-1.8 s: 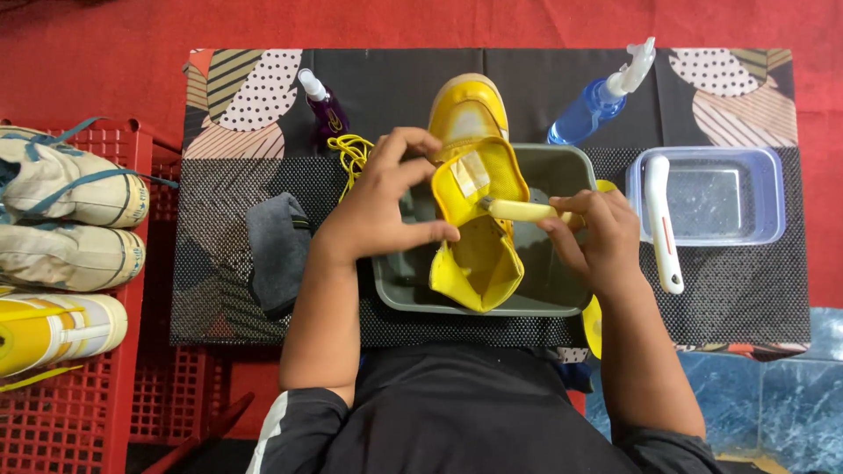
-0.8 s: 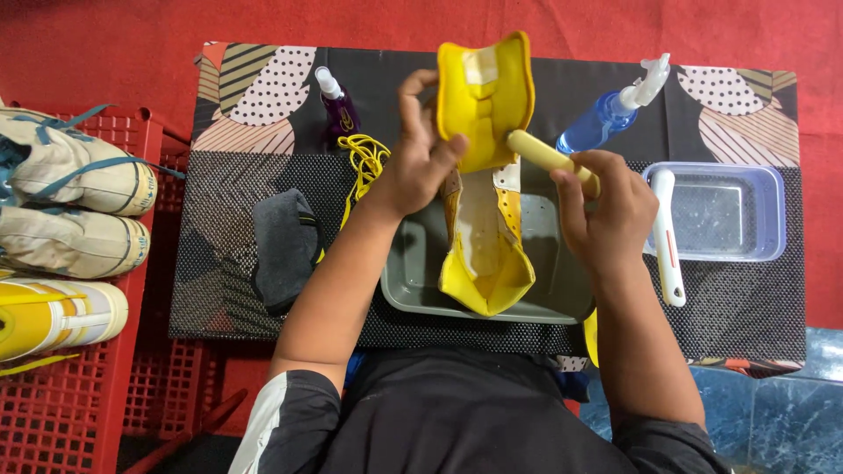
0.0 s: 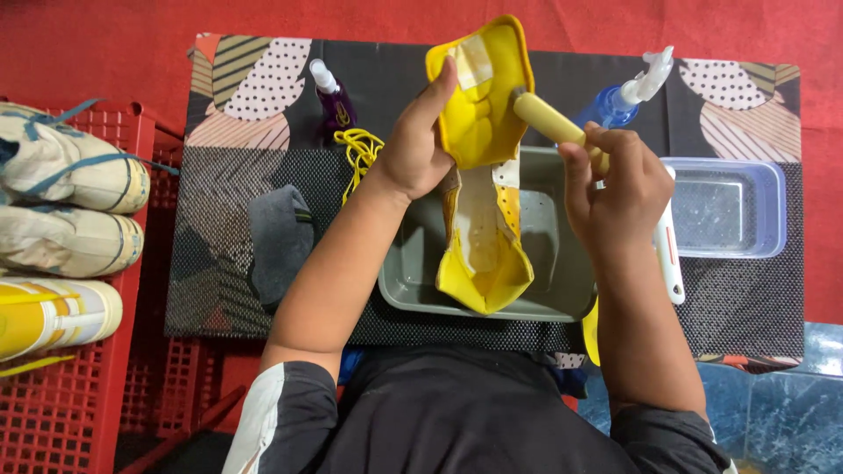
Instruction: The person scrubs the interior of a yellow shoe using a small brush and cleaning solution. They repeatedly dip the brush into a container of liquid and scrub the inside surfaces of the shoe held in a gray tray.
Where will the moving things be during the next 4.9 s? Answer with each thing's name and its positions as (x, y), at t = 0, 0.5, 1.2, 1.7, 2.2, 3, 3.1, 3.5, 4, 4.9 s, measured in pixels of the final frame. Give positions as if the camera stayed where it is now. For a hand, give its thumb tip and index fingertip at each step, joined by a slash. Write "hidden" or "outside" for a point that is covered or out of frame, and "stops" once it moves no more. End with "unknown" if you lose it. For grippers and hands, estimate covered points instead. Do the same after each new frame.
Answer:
yellow high-top shoe: (483, 176) (488, 181) (486, 177) (492, 202) (499, 201) (501, 210) stops
small yellow brush: (560, 128) (545, 179) (552, 243) (605, 299) (660, 299) (556, 146) (553, 142) (544, 184) (538, 188) (549, 138)
left hand: (445, 66)/(502, 65) (455, 45)/(529, 73) (437, 31)/(508, 63) (426, 39)/(515, 66) (441, 28)/(527, 54) (461, 60)/(542, 73) (475, 72)/(539, 78) (473, 72)/(521, 80) (463, 70)/(509, 61) (457, 75)/(510, 70)
right hand: (563, 140)/(592, 146) (554, 188)/(573, 182) (507, 274)/(534, 261) (530, 316)/(570, 310) (550, 308)/(596, 309) (566, 162)/(576, 141) (560, 163)/(569, 142) (561, 199)/(561, 175) (553, 205)/(554, 183) (559, 153)/(569, 130)

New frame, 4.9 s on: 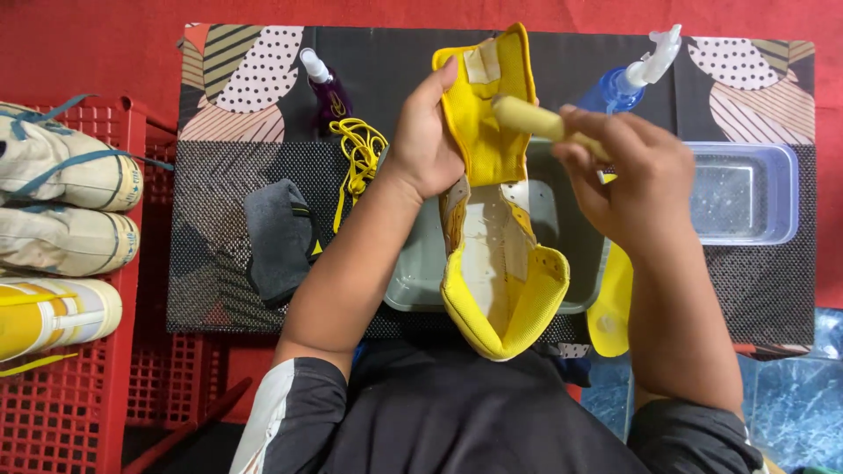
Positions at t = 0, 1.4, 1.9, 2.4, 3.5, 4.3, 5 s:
small yellow brush: (547, 125) (551, 63) (528, 155) (550, 60) (538, 121) (548, 55) (529, 146)
left hand: (451, 59)/(506, 52) (469, 71)/(521, 62) (450, 61)/(500, 51) (459, 65)/(499, 43) (455, 66)/(496, 52) (471, 65)/(535, 75) (444, 46)/(538, 58)
right hand: (557, 141)/(567, 116) (576, 92)/(576, 68) (543, 172)/(548, 147) (566, 85)/(572, 72) (547, 145)/(559, 126) (560, 80)/(571, 71) (544, 160)/(550, 144)

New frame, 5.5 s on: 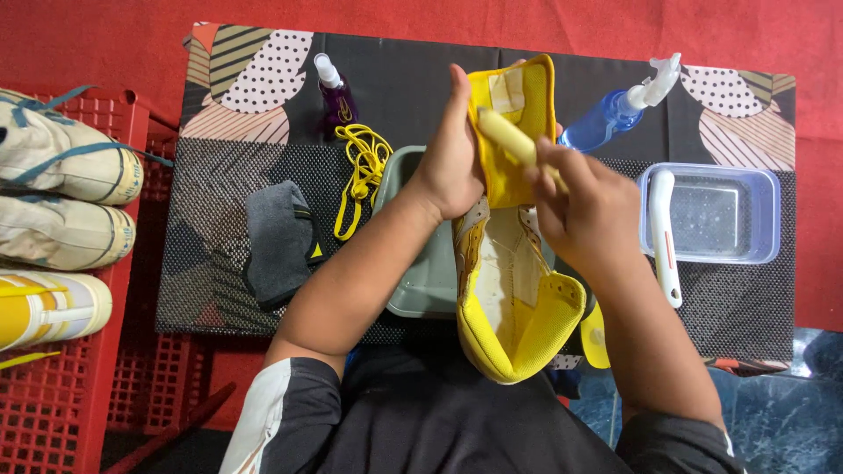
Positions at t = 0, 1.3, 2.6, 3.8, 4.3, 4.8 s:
small yellow brush: (522, 147) (540, 205) (571, 222) (684, 254) stops
left hand: (448, 69)/(532, 67) (470, 77)/(512, 59) (476, 79)/(522, 53) (497, 93)/(536, 90) (502, 94)/(538, 89) (505, 174)/(502, 168)
right hand: (536, 176)/(541, 151) (559, 223)/(560, 206) (583, 236)/(588, 217) (681, 274)/(694, 265) (586, 315)/(599, 259) (547, 353)/(554, 279)

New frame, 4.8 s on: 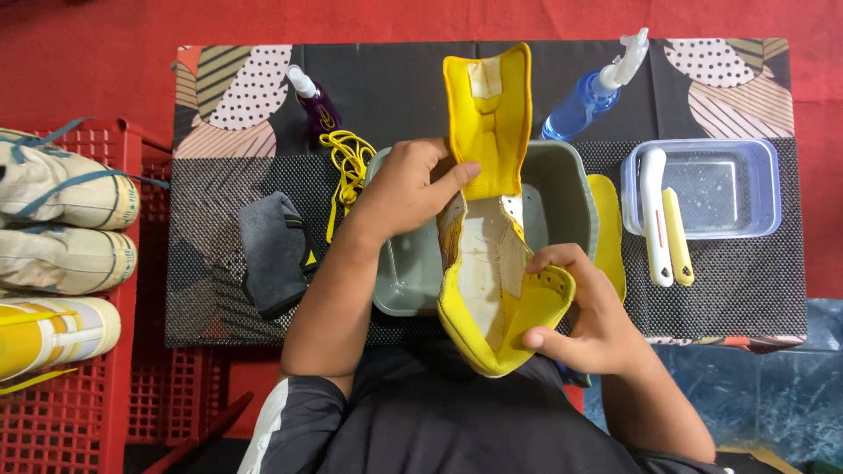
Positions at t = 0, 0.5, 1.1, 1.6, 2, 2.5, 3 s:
yellow high-top shoe: (491, 211) (508, 162) (479, 168) stops
gray cloth: (273, 253) (273, 253) (273, 253) (273, 253) (273, 242) (309, 305) (491, 363)
left hand: (476, 167)/(475, 162) (480, 92)/(478, 78) (457, 114)/(457, 101) (441, 150)/(416, 108) (289, 233)/(227, 212) (319, 311)/(293, 249) (384, 451)/(431, 378)
right hand: (530, 342)/(535, 268) (534, 305)/(569, 246) (503, 280)/(513, 233) (485, 170)/(488, 112) (492, 169)/(501, 110) (507, 203)/(515, 176) (503, 339)/(506, 256)

